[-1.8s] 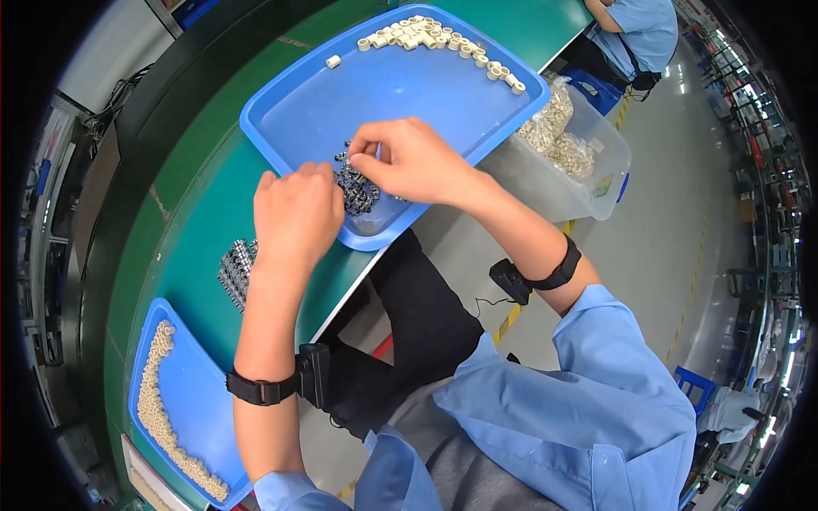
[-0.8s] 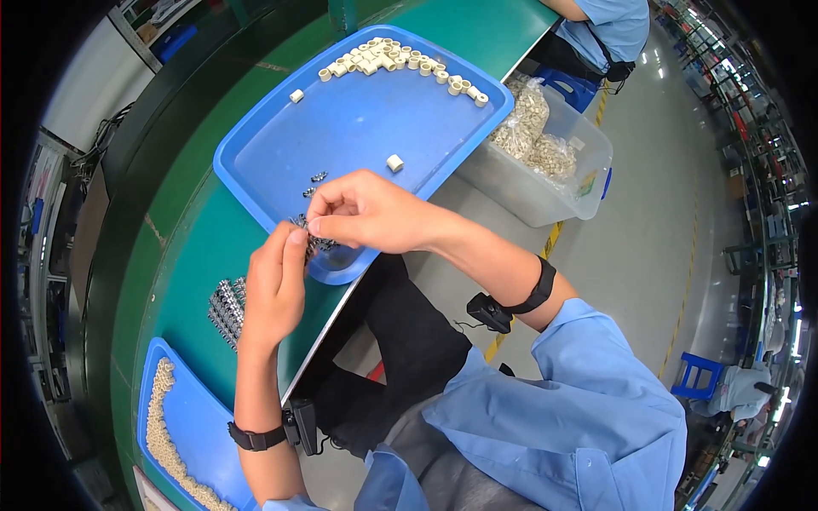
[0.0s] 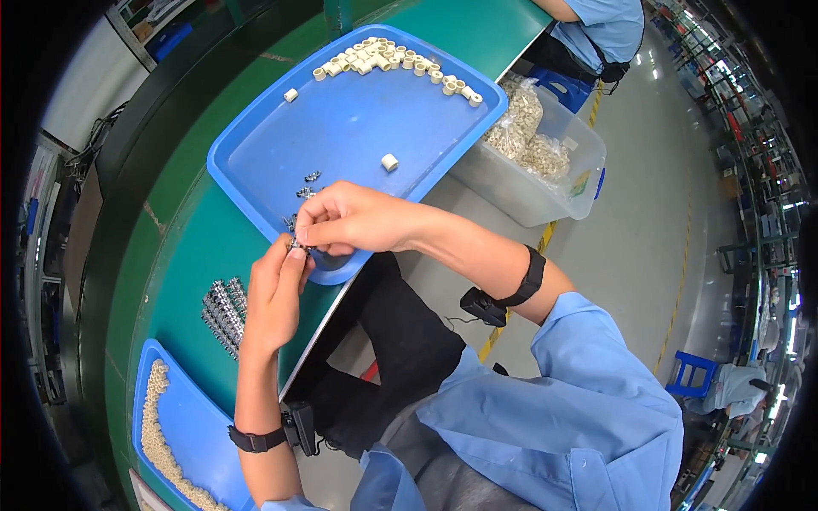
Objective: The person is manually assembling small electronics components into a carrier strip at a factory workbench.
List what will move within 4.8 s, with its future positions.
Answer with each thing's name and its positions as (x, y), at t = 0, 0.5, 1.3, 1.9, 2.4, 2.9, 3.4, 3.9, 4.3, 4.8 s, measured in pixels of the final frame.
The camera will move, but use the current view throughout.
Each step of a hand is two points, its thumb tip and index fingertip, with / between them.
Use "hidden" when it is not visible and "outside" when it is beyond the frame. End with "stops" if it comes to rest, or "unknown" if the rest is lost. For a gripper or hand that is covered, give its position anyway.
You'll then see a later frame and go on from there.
left hand: (295, 247)/(307, 263) (287, 249)/(293, 245) (290, 240)/(297, 257) (291, 235)/(299, 244) (295, 242)/(295, 241) (283, 243)/(290, 243) (287, 241)/(290, 241) (303, 252)/(284, 222) (248, 324)/(196, 304) (238, 327)/(200, 300)
right hand: (302, 239)/(306, 248) (307, 252)/(313, 252) (314, 214)/(317, 214) (317, 221)/(317, 225) (304, 236)/(305, 239) (309, 222)/(310, 230) (297, 238)/(300, 246) (330, 216)/(333, 216) (323, 213)/(328, 208) (318, 244)/(292, 210)

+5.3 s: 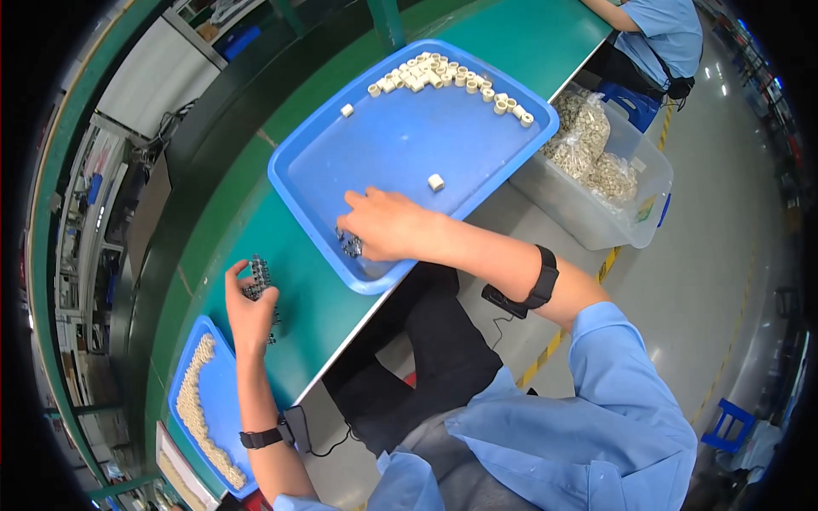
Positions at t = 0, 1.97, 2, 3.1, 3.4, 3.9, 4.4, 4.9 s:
bunch of metal carrier strips: (259, 284) (336, 159) stops
handful of small metal clips: (350, 240) hidden hidden (277, 288) stops
cream plastic socket: hidden hidden hidden (227, 397) (254, 405) (279, 409) (287, 411) (294, 411)
small metal clip: hidden (260, 306) (261, 306) (241, 352) (245, 379) (256, 403) (263, 407) hidden
left hand: (271, 291)/(247, 261) (217, 351)/(210, 349) (216, 350)/(209, 350) (237, 397)/(229, 397) (258, 408)/(245, 402) (273, 418)/(266, 399) (279, 419)/(275, 398) (287, 421)/(280, 398)
right hand: (372, 239)/(356, 231) (272, 307)/(269, 305) (273, 307)/(271, 306) (251, 354)/(245, 348) (255, 380)/(246, 376) (264, 402)/(261, 392) (273, 408)/(277, 397) (278, 412)/(283, 400)

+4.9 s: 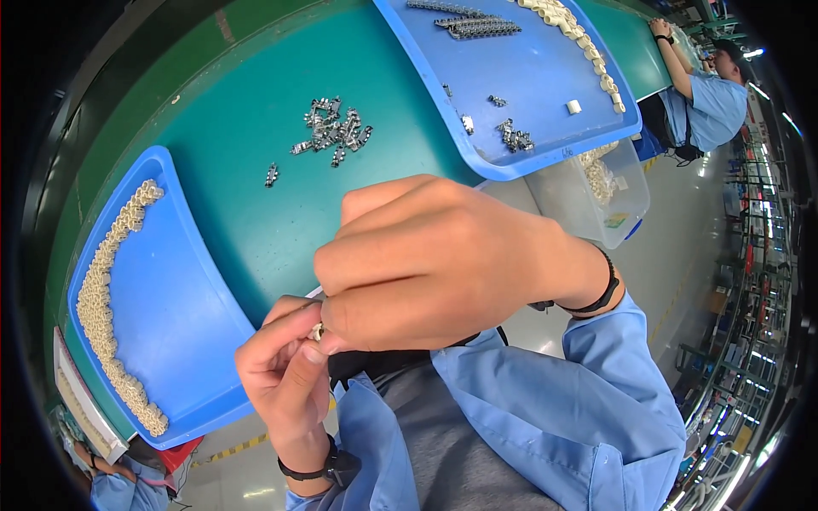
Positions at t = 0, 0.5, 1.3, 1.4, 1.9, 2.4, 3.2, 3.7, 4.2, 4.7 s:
cream plastic socket: (317, 332) (300, 320) (203, 56) (203, 56) (213, 36) stops
cream plastic socket: hidden hidden hidden hidden hidden (126, 214) (294, 334) (306, 338) (314, 339) hidden
small metal clip: hidden hidden (296, 152) (297, 150) (298, 163) (299, 176) (307, 341) (318, 346) hidden hidden
left hand: (316, 352)/(309, 306) (295, 328)/(288, 291) (204, 66)/(200, 59) (198, 66)/(192, 58) (142, 217)/(135, 208) (149, 208)/(140, 197) (298, 351)/(277, 312) (308, 357)/(286, 314) (318, 356)/(295, 318) (325, 368)/(305, 330)
right hand: (335, 337)/(363, 313) (329, 313)/(304, 287) (318, 158)/(318, 151) (316, 157)/(317, 150) (319, 169)/(314, 163) (321, 177)/(313, 175) (327, 326)/(325, 336) (338, 330)/(337, 340) (352, 321)/(362, 337) (355, 336)/(351, 348)

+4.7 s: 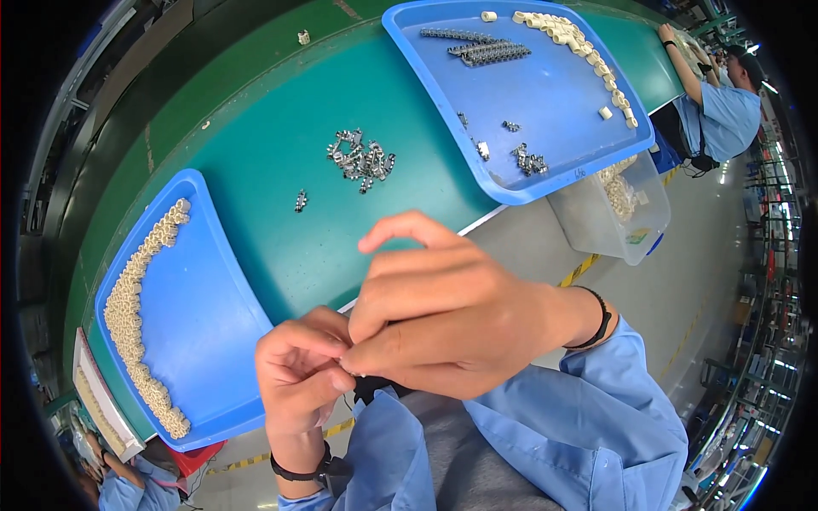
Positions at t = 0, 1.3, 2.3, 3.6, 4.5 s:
cream plastic socket: hidden (265, 52) (387, 8) stops
cream plastic socket: hidden hidden (167, 243) (317, 347) (334, 358)
left hand: (351, 380)/(335, 345) (259, 71)/(257, 60) (184, 230)/(172, 224) (320, 362)/(310, 324) (341, 372)/(328, 333)
right hand: (380, 351)/(376, 362) (345, 177)/(335, 169) (335, 167)/(328, 161) (353, 358)/(337, 355) (363, 359)/(348, 359)

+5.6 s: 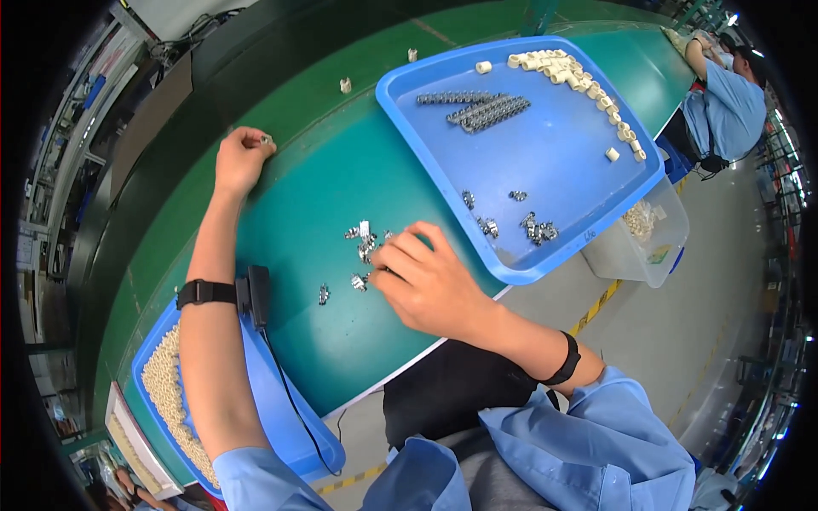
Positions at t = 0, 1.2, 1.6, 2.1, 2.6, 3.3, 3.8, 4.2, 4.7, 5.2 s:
cream plastic socket: (266, 141) (286, 188) stops
cream plastic socket: hidden hidden (224, 402) (388, 442) (391, 432) (405, 438) (319, 448) (239, 221) (263, 149) (306, 154)
small metal clip: hidden (369, 302) (364, 318) (374, 374) (389, 445) hidden hidden hidden hidden hidden
left hand: (270, 148)/(265, 140) (205, 317)/(197, 319) (216, 369)/(212, 362) (386, 455)/(379, 434) (390, 451)/(379, 429) (403, 454)/(395, 432) (329, 448)/(316, 433) (242, 200)/(237, 192) (264, 150)/(259, 142) (170, 280)/(168, 277)
right hand: (388, 285)/(380, 277) (384, 297)/(375, 299) (382, 313)/(374, 316) (380, 317)/(368, 311) (403, 440)/(386, 438) (418, 457)/(403, 450) (394, 335)/(372, 310) (363, 287)/(351, 276) (365, 291)/(351, 283) (366, 296)/(357, 297)

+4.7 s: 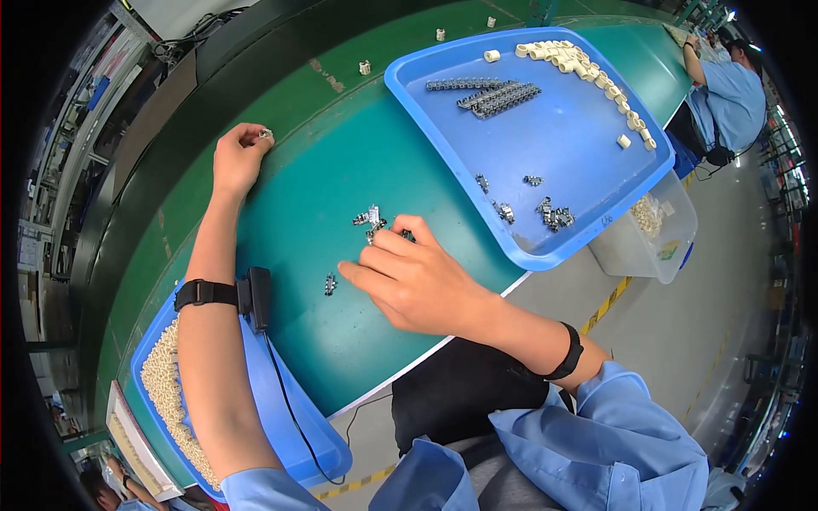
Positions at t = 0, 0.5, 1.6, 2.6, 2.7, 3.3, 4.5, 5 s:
cream plastic socket: (266, 134) (311, 121) stops
cream plastic socket: hidden hidden (320, 458) hidden hidden (248, 143) (259, 149) (259, 149)
cream plastic socket: hidden hidden hidden hidden hidden hidden (195, 314) (205, 336)
small metal clip: (396, 270) (396, 270) (396, 270) (396, 270) (396, 270) (386, 272) (370, 317) (366, 329)
left hand: (268, 141)/(263, 133) (168, 271)/(166, 268) (336, 446)/(315, 418) (372, 452)/(357, 430) (367, 449)/(353, 427) (253, 145)/(243, 149) (199, 318)/(189, 321) (209, 342)/(201, 334)
right hand: (372, 280)/(357, 271) (374, 285)/(364, 285) (358, 444)/(340, 455) (391, 455)/(360, 461) (390, 450)/(358, 454) (403, 289)/(395, 276) (381, 315)/(378, 314) (381, 327)/(369, 327)

